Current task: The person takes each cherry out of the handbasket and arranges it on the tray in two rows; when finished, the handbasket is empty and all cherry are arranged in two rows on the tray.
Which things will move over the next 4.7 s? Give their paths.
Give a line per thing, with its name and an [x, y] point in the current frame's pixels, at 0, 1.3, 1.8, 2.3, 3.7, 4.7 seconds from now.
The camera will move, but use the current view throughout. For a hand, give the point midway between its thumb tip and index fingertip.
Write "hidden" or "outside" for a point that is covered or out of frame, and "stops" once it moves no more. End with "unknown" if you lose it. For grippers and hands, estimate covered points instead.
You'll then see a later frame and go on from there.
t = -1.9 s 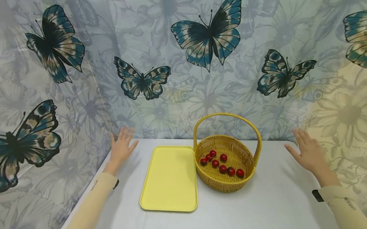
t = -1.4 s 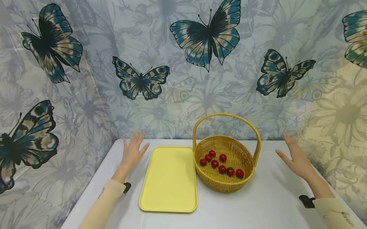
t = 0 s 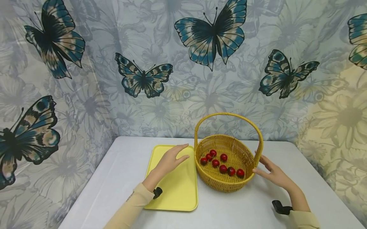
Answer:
dark red cherry: [204, 161] [204, 161] [204, 161] [205, 161] [209, 162] [212, 164]
left hand: [194, 151] [213, 159] [213, 162] [211, 163] [217, 164] [218, 166]

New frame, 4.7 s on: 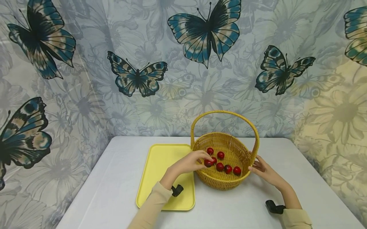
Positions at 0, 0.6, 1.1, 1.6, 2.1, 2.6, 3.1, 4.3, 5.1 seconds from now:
dark red cherry: [208, 163] [200, 161] [188, 159] [177, 159] [169, 157] [163, 158] [160, 158] [156, 158] [156, 158]
left hand: [215, 165] [207, 163] [195, 162] [183, 161] [176, 158] [169, 159] [166, 159] [162, 160] [165, 157]

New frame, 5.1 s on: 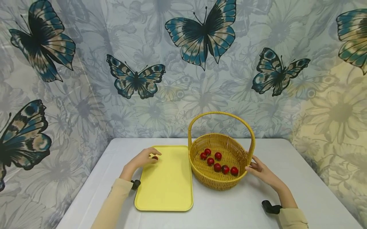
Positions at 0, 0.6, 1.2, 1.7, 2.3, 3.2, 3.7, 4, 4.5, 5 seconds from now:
left hand: [164, 158] [177, 158] [194, 161] [209, 167] [221, 171] [237, 172] [242, 171] stops

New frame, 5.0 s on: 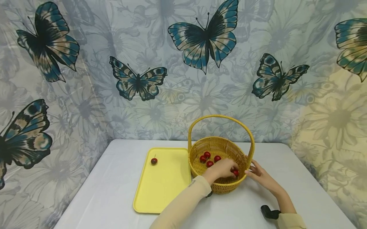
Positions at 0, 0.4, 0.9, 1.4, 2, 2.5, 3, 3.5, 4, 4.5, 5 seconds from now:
bright red cherry: [235, 172] [234, 171] [233, 169] [232, 168] [230, 171] [223, 174] [211, 173] [196, 173] [184, 173] [174, 169] [168, 165]
left hand: [244, 175] [242, 173] [241, 172] [239, 170] [237, 173] [228, 176] [219, 175] [204, 174] [192, 174] [181, 171] [174, 167]

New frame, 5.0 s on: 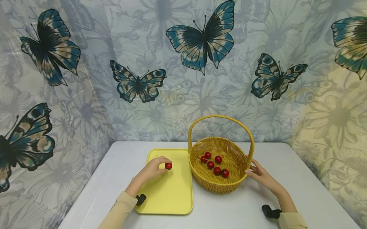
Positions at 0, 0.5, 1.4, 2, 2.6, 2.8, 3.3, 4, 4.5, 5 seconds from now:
bright red cherry: [169, 165] [164, 163] [162, 161] stops
left hand: [174, 167] [170, 164] [168, 162] [168, 162] [173, 159] [176, 160] [187, 163] [204, 167] [214, 171] [224, 173]

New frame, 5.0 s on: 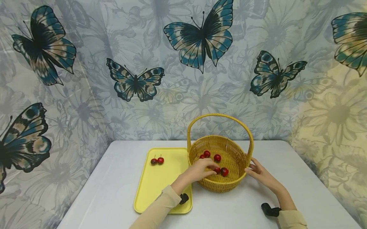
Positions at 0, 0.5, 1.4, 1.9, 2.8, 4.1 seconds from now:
red cherry with dark patch: [224, 172] [224, 172] [225, 172] [225, 173] [227, 165] [214, 169]
left hand: [223, 171] [229, 171] [232, 173] [233, 175] [235, 168] [223, 170]

